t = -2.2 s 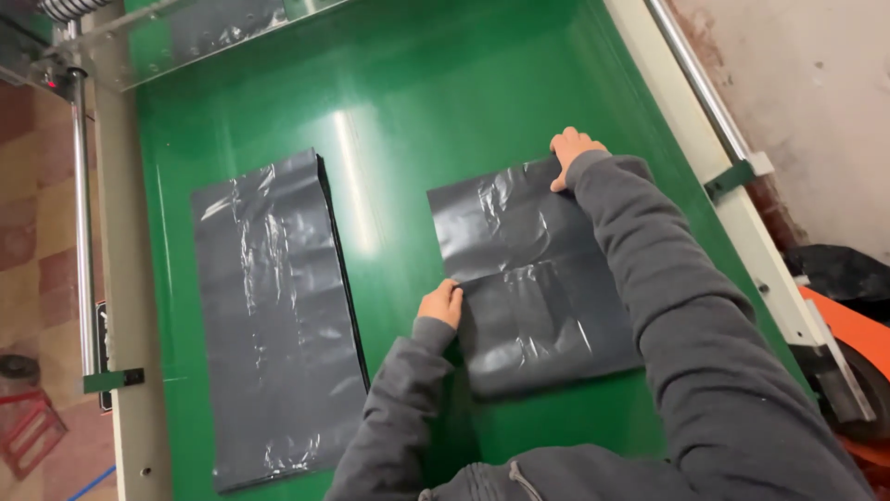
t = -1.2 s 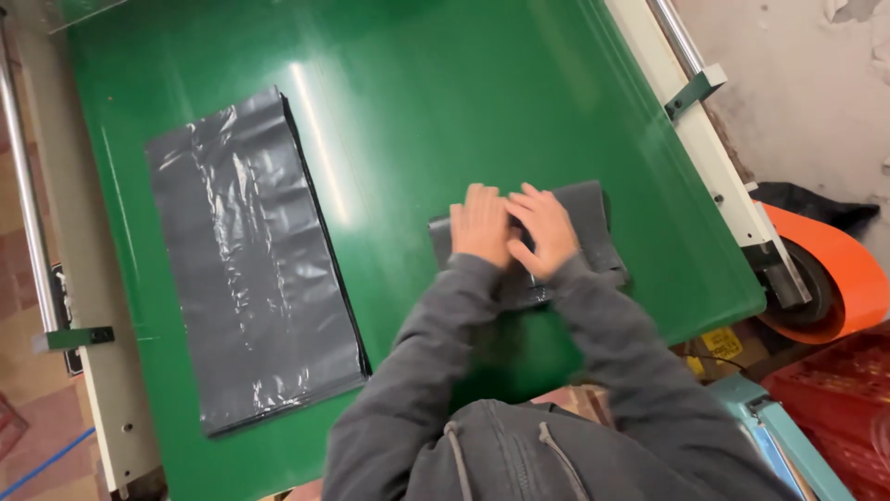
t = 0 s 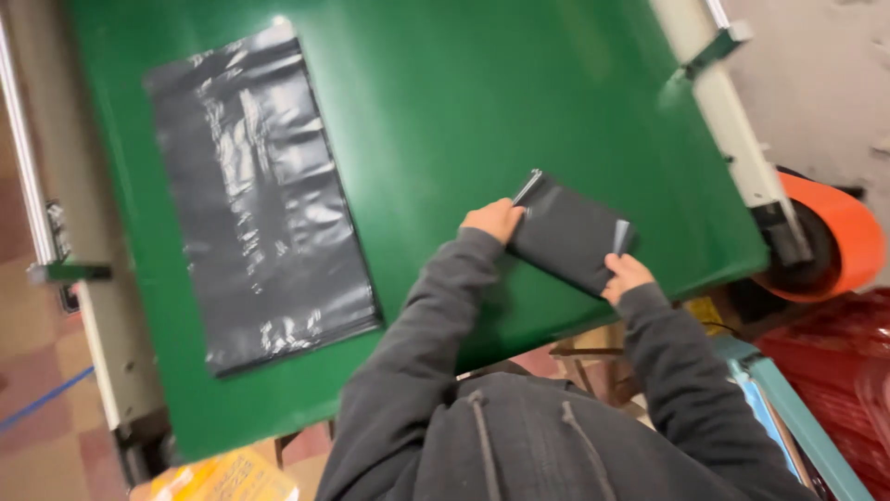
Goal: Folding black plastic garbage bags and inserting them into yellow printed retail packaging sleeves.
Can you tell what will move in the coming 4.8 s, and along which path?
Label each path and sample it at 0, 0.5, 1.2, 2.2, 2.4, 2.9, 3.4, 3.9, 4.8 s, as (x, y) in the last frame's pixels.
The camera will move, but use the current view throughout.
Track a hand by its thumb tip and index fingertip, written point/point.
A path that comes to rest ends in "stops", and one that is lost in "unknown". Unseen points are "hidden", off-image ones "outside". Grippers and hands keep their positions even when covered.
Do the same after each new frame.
stack of black garbage bags: (261, 199) (253, 203) (324, 251) (345, 253) (354, 262) (349, 263) (353, 277) (416, 269) (391, 273)
left hand: (523, 209)/(508, 213) (345, 337)/(301, 295) (249, 347)/(250, 339) (258, 253)/(254, 257) (251, 259)/(253, 255) (324, 273)/(297, 245) (342, 346)/(341, 335) (346, 264)/(334, 270) (269, 471)/(243, 483)
right hand: (610, 253)/(607, 251) (402, 275)/(395, 281) (448, 275)/(470, 300) (336, 207)/(313, 200) (373, 273)/(350, 265) (289, 276)/(285, 232) (345, 361)/(323, 332) (459, 300)/(458, 291) (354, 279)/(366, 270)

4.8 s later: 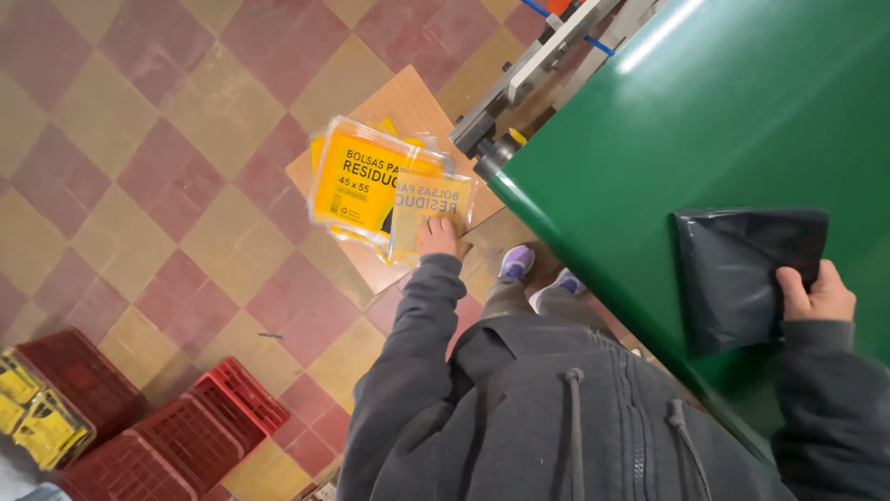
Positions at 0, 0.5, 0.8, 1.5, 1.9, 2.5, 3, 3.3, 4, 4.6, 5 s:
stack of black garbage bags: (748, 278) (730, 301) (794, 362) (755, 366) (733, 346) (753, 366) (732, 336) (696, 308) (699, 288) (671, 353) hidden
yellow printed packaging sleeve: (430, 213) (585, 317) outside (811, 154) (785, 112) (785, 99) (776, 165) (805, 175) (794, 168) (731, 279) (743, 271)
left hand: (470, 243)/(450, 225) (543, 305)/(547, 301) (787, 306)/(784, 298) (754, 149)/(767, 142) (689, 178)/(703, 160) (704, 180)/(709, 170) (731, 235)/(733, 226) (751, 260)/(773, 228) (677, 228)/(660, 219) (630, 323)/(626, 315) (586, 318)/(564, 311)
right hand: (783, 271)/(794, 277) (779, 306)/(796, 300) (835, 381)/(846, 369) (803, 386)/(808, 365) (775, 363)/(777, 341) (800, 391)/(802, 367) (768, 357)/(772, 339) (733, 326)/(742, 314) (781, 253)/(774, 251) (717, 354)/(712, 361) outside/(887, 307)

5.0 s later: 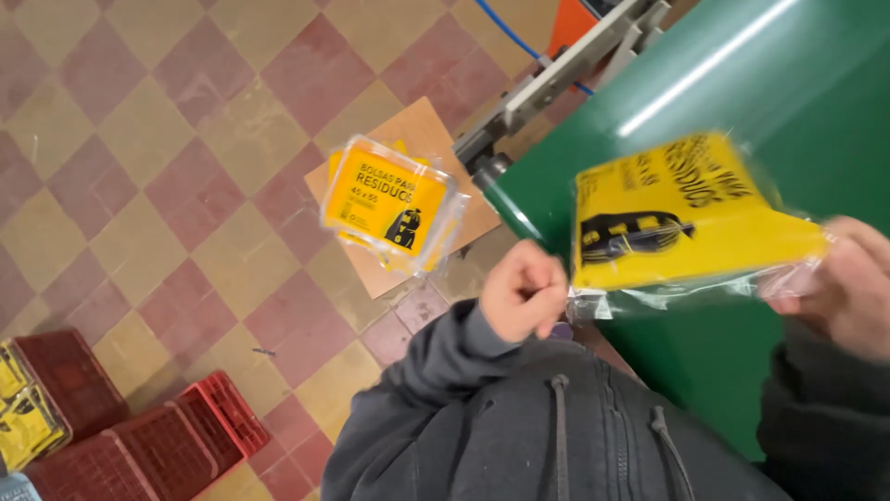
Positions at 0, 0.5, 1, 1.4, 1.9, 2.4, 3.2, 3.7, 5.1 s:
stack of black garbage bags: outside outside outside (876, 479) outside (792, 465) (824, 456) (775, 441) hidden
yellow printed packaging sleeve: (681, 223) (681, 240) (686, 247) (686, 247) (686, 247) (686, 247) (686, 247) (686, 247) hidden
yellow printed packaging sleeve: (388, 200) (388, 193) (414, 212) (848, 316) (888, 356) outside outside (866, 370) (684, 234)
left hand: (556, 278)/(537, 271) (433, 226)/(422, 222) (437, 201)/(440, 200) (826, 377)/(826, 375) (816, 410)/(816, 396) (842, 433)/(877, 418) (842, 398)/(846, 374) (744, 373)/(747, 367) (718, 279)/(719, 205)
right hand: (831, 257)/(818, 280) (781, 310)/(773, 319) (888, 490)/outside (876, 488)/outside outside (798, 469)/(812, 454) (839, 444)/(833, 444) (822, 448)/(808, 451) (738, 298)/(732, 304)

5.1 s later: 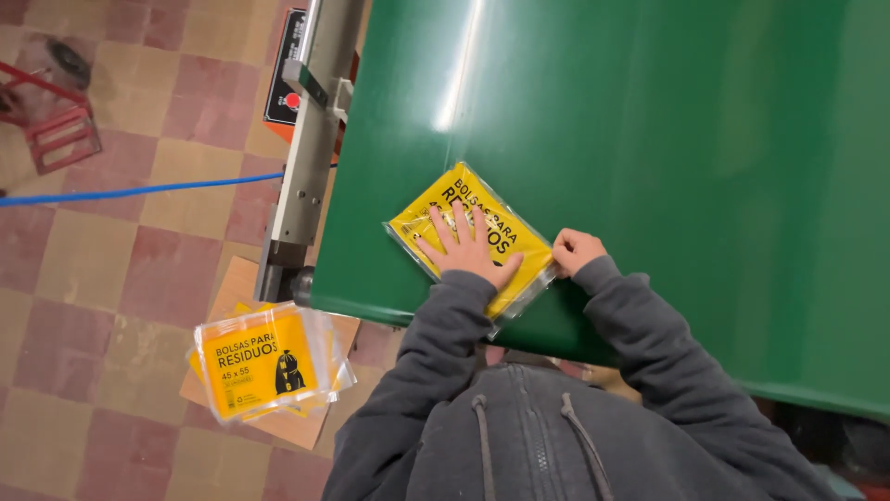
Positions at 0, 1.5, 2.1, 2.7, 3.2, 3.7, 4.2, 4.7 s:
yellow printed packaging sleeve: (469, 242) outside outside outside outside outside outside outside
left hand: (516, 256)/(473, 206) outside outside outside outside outside outside outside
right hand: (554, 248)/(555, 254) outside outside outside outside outside outside outside

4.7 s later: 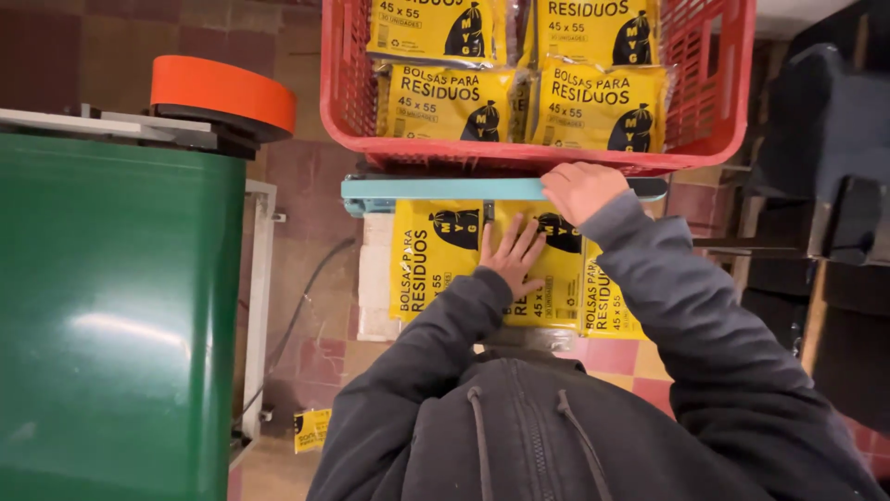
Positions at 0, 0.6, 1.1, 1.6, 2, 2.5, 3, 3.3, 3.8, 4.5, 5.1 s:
yellow printed packaging sleeve: (540, 267) (540, 267) (540, 267) (540, 267) (540, 267) (540, 267) (540, 267) (534, 267) (508, 289) (420, 148) (388, 65)
teal heat sealer arm: (503, 188) (490, 193) (485, 191) (486, 196) (489, 195) (489, 193) (474, 178) stops
left hand: (542, 284)/(540, 233) (540, 281)/(538, 233) (529, 321)/(540, 297) (480, 295)/(485, 282) (416, 264)/(390, 241) (418, 261)/(386, 238) (425, 259)/(394, 240) (423, 254)/(412, 251) (429, 259)/(420, 252) (375, 320)/(321, 298) (269, 457)/(279, 477)
right hand: (549, 189)/(548, 176) (538, 193)/(536, 182) (533, 188)/(534, 177) (532, 192)/(530, 177) (533, 192)/(532, 174) (533, 190)/(532, 172) (538, 224)/(538, 212) (553, 263)/(586, 249) (534, 287)/(532, 276) (497, 137)/(513, 88) (392, 76)/(405, 53)

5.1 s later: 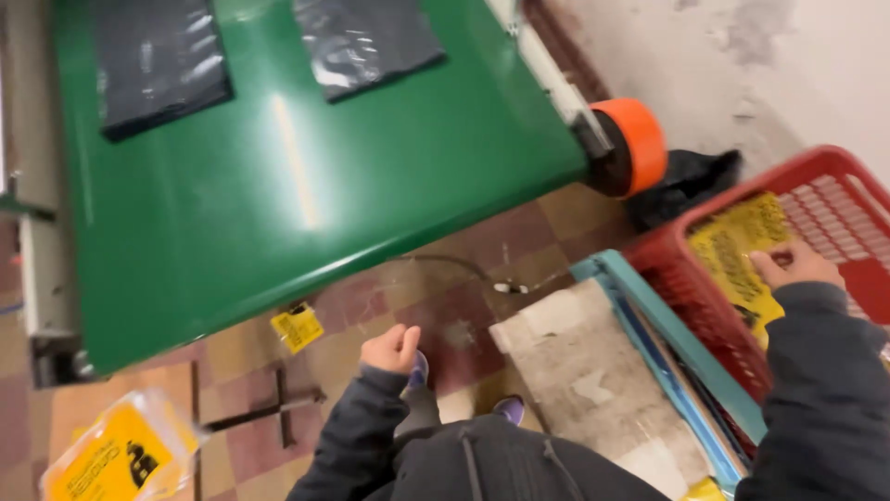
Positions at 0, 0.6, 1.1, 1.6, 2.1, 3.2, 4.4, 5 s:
stack of black garbage bags: (364, 31) (367, 105) (369, 105) (362, 82) (388, 96) (384, 114) (447, 168) (393, 159)
stack of black garbage bags: (160, 49) (160, 49) (160, 49) (160, 49) (160, 49) (160, 49) (160, 49) (11, 117)
left hand: (417, 329)/(401, 346) (390, 260)/(380, 216) (396, 236)/(382, 210) (339, 165)/(340, 164) (334, 143)/(333, 148) (410, 146)/(396, 114) (410, 151)/(403, 156) (239, 247)/(208, 212)
right hand: (738, 264)/(756, 264) (493, 177)/(529, 162) (494, 174)/(520, 167) (495, 122)/(489, 134) (408, 55)/(408, 26) (369, 123)/(371, 104) (487, 202)/(494, 204) (284, 204)/(296, 201)

